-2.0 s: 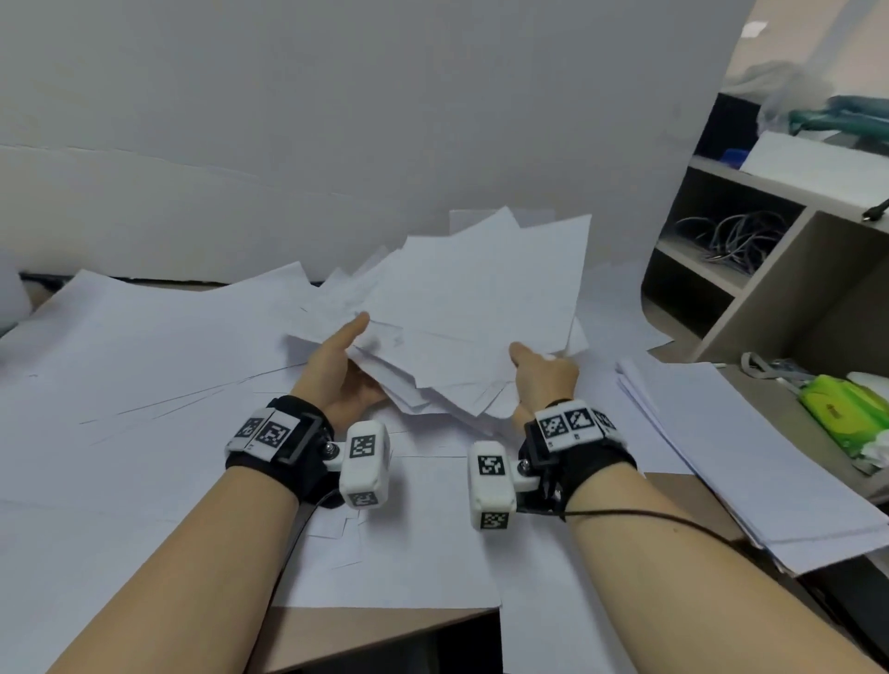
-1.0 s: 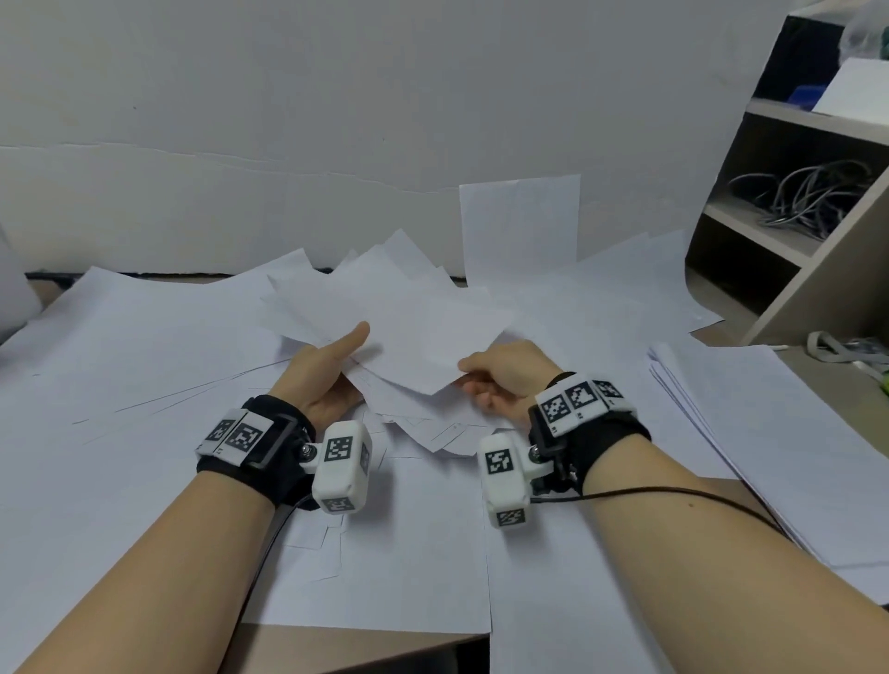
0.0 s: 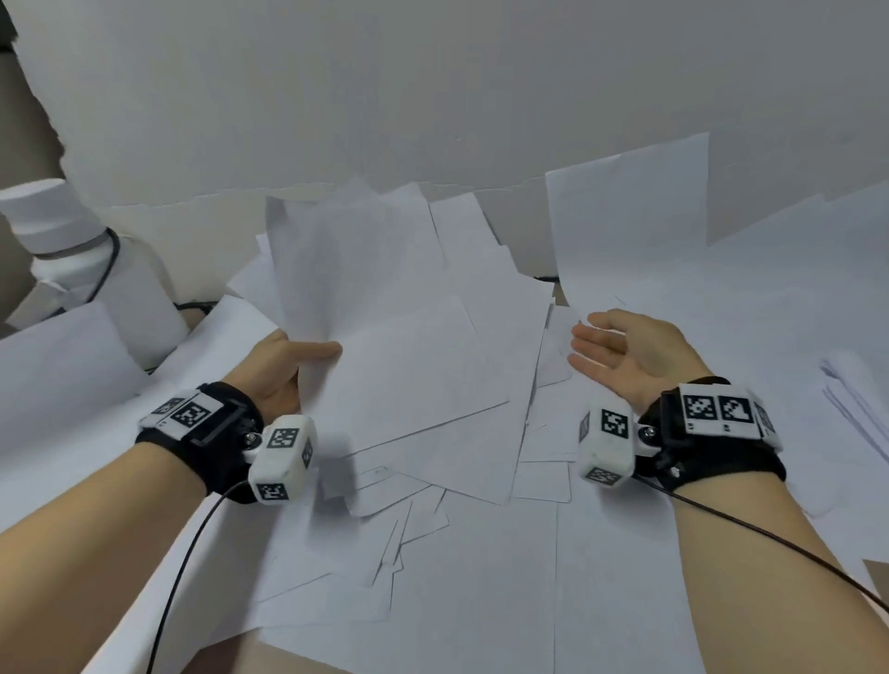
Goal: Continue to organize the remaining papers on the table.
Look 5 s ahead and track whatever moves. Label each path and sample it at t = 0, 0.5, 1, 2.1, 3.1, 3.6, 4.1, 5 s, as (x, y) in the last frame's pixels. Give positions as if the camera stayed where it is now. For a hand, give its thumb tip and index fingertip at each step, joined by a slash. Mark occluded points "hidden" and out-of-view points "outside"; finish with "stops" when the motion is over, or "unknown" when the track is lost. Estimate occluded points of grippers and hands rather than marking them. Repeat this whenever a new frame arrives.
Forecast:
stack of white papers: (410, 341) (406, 329) (423, 353) (400, 383) (369, 348) (395, 361) (392, 375) (388, 371)
left hand: (339, 355)/(345, 336) (348, 347)/(352, 327) (327, 338)/(343, 345) (332, 389)/(343, 382) (287, 381)/(304, 372) (331, 399)/(332, 396) (324, 405)/(315, 377) (323, 400)/(326, 406)
right hand: (587, 323)/(584, 326) (541, 343)/(537, 349) (524, 359)/(527, 356) (470, 351)/(463, 363) (554, 256)/(548, 280) (540, 350)/(533, 342) (508, 337)/(522, 337) (575, 388)/(572, 379)

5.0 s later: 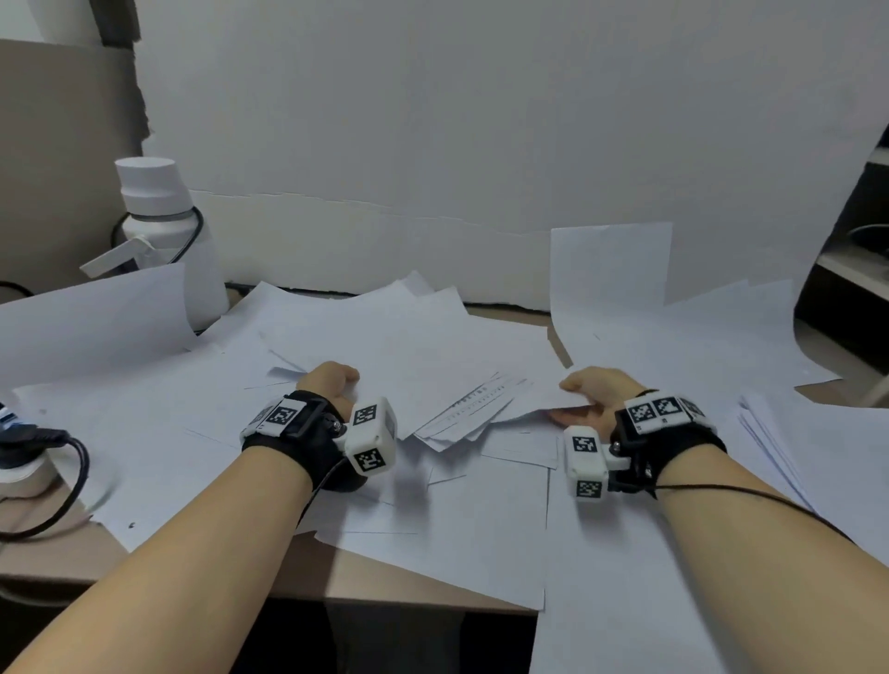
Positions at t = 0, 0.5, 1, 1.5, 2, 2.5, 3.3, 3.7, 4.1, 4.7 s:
stack of white papers: (417, 359) (419, 356) (419, 359) (404, 338) (415, 340) (408, 391) (412, 372) (409, 370) (406, 351) (415, 371)
white paper sheet: hidden hidden hidden hidden (585, 271) (427, 277) hidden hidden hidden hidden
right hand: (564, 390)/(560, 385) (531, 416)/(527, 403) (546, 375)/(545, 383) (533, 350)/(544, 358) (638, 239)/(627, 243) (442, 326)/(435, 328) (524, 340)/(536, 346) (517, 310)/(524, 331) (539, 305)/(558, 318) (525, 295)/(520, 307)

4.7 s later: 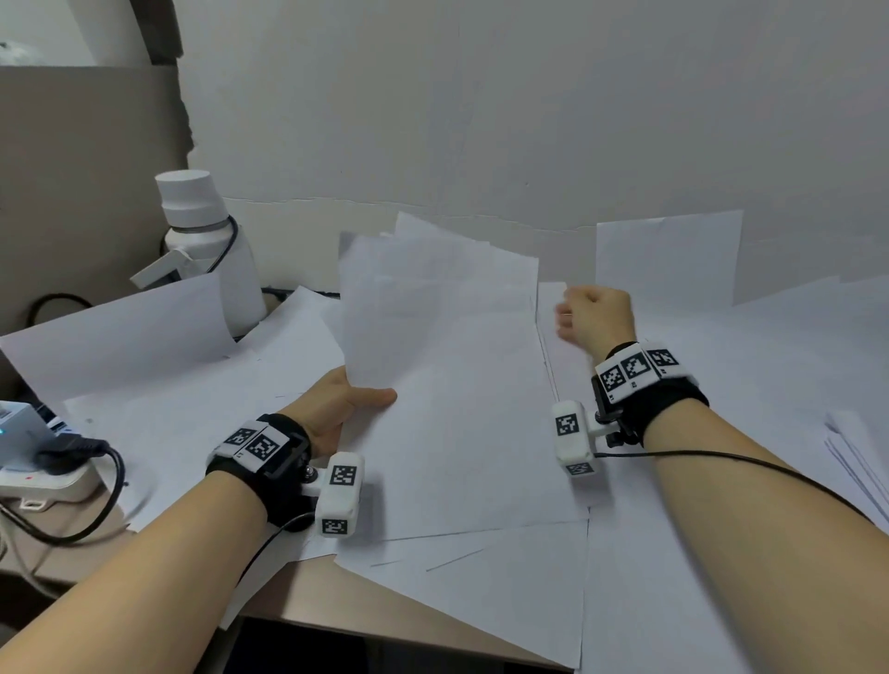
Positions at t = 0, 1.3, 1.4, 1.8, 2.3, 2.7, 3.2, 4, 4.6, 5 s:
stack of white papers: (444, 382) (458, 390) (451, 392) (454, 398) (439, 383) (424, 300) (432, 216) (446, 252) (447, 257) (433, 208)
white paper sheet: hidden (490, 179) (463, 251) (439, 383) hidden hidden hidden hidden hidden hidden
left hand: (393, 402)/(403, 380) (379, 404)/(380, 401) (381, 398)/(385, 396) (399, 355)/(419, 378) (394, 389)/(391, 370) (372, 325)/(370, 304) (374, 271)/(375, 251) (405, 244)/(396, 210) (398, 241)/(392, 221) (381, 217)/(368, 194)
right hand: (566, 300)/(560, 313) (553, 218)/(526, 212) (509, 298)/(478, 300) (479, 424)/(468, 424) (507, 338)/(505, 332) (506, 280)/(509, 290) (502, 267)/(508, 268) (493, 245)/(501, 216) (485, 262)/(489, 242) (499, 256)/(506, 240)

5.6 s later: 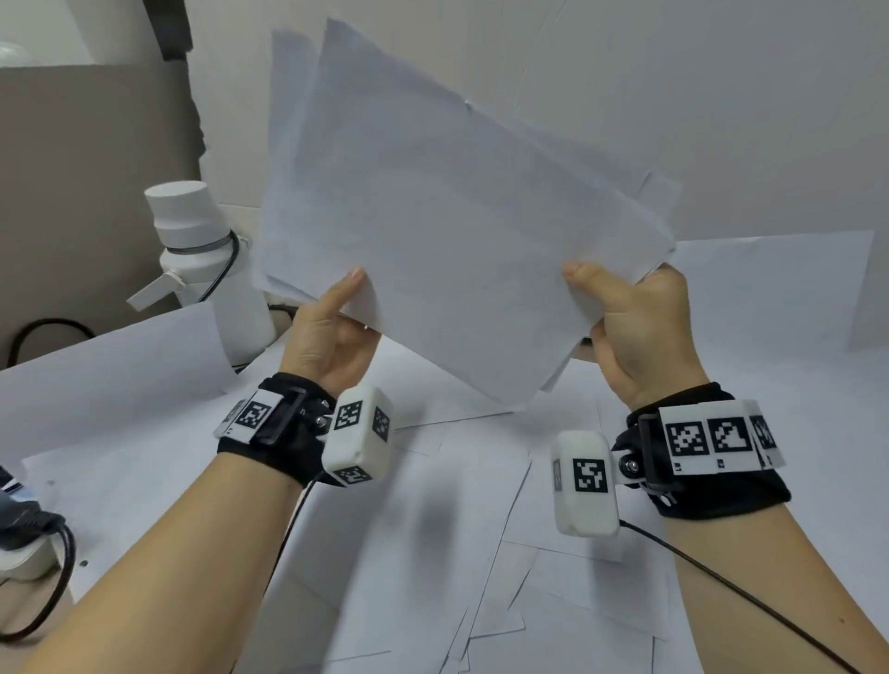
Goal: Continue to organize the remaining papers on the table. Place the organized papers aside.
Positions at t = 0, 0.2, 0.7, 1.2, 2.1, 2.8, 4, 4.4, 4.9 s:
stack of white papers: (458, 229) (486, 264) (489, 329) (493, 330) (488, 324) (510, 245) outside hidden hidden
left hand: (368, 273)/(377, 268) (341, 301)/(322, 285) (387, 325)/(376, 288) (394, 323)/(376, 282) (386, 332)/(376, 297) (459, 330)/(453, 321) outside outside unknown
right hand: (565, 269)/(575, 247) (597, 277)/(604, 258) (598, 312)/(599, 279) (606, 297)/(653, 191) (600, 316)/(593, 305) (645, 325)/(652, 296) unknown

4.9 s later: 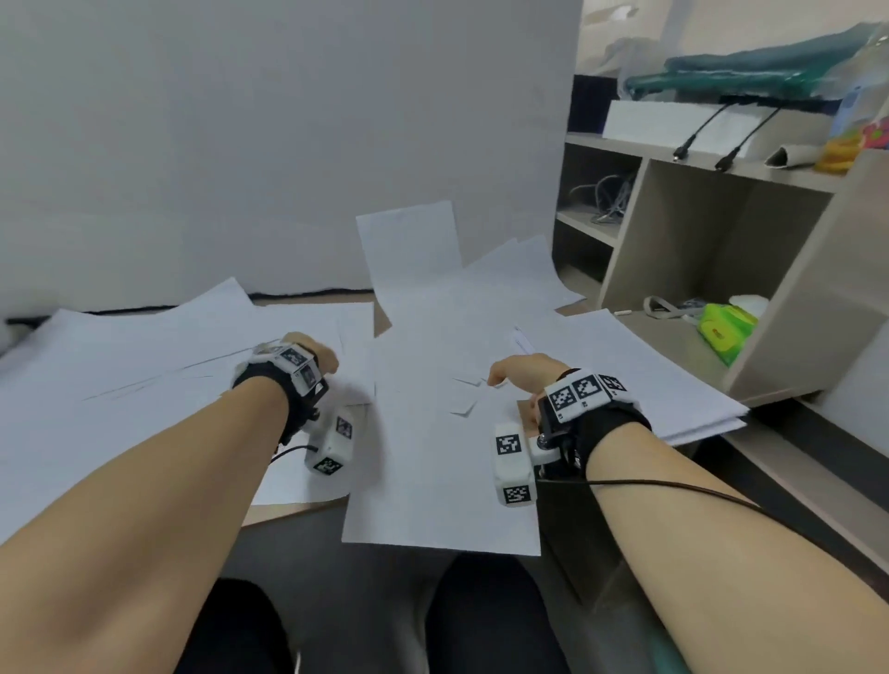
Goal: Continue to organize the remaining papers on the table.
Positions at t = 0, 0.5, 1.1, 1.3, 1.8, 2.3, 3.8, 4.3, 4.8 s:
loose bunch of white papers: (438, 424) (398, 397) (401, 405) (403, 409) (411, 414) (386, 394) (392, 316) (399, 395) (391, 394)
right hand: (498, 376)/(511, 375) (454, 390)/(465, 394) (478, 391)/(486, 386) (485, 390)/(495, 386) (488, 393)/(498, 388) (446, 382)/(460, 381) (439, 185)/(441, 179) (436, 360)/(447, 362) (456, 359)/(450, 358)

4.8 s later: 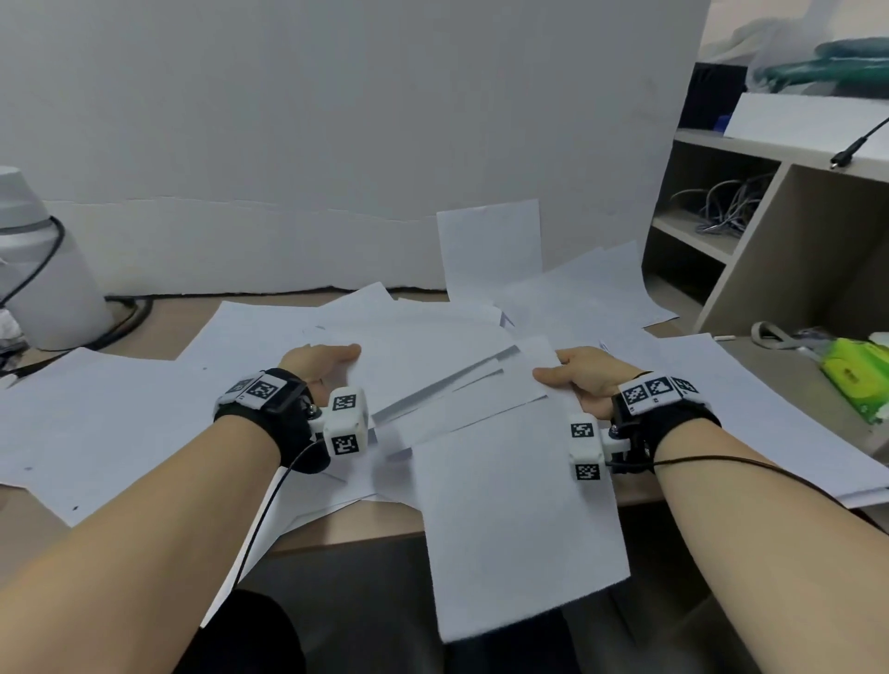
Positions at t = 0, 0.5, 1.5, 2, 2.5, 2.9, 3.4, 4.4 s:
loose bunch of white papers: (465, 410) (446, 396) (443, 373) (376, 327) (369, 316) (381, 332) (398, 356) (398, 376)
few white paper sheets: hidden hidden hidden (472, 346) (465, 318) (464, 222) (536, 58) hidden
left hand: (360, 358)/(355, 364) (397, 391)/(363, 391) (381, 374)/(371, 388) (314, 351)/(313, 340) (321, 346)/(329, 347) (317, 358)/(310, 360) (335, 349)/(332, 344) (324, 374)/(328, 359)
right hand: (539, 379)/(531, 377) (526, 364)/(529, 368) (506, 337)/(501, 330) (501, 339)/(516, 348) (474, 339)/(487, 349) (528, 253)/(526, 270) (600, 125)/(583, 143) (476, 348)/(479, 354)

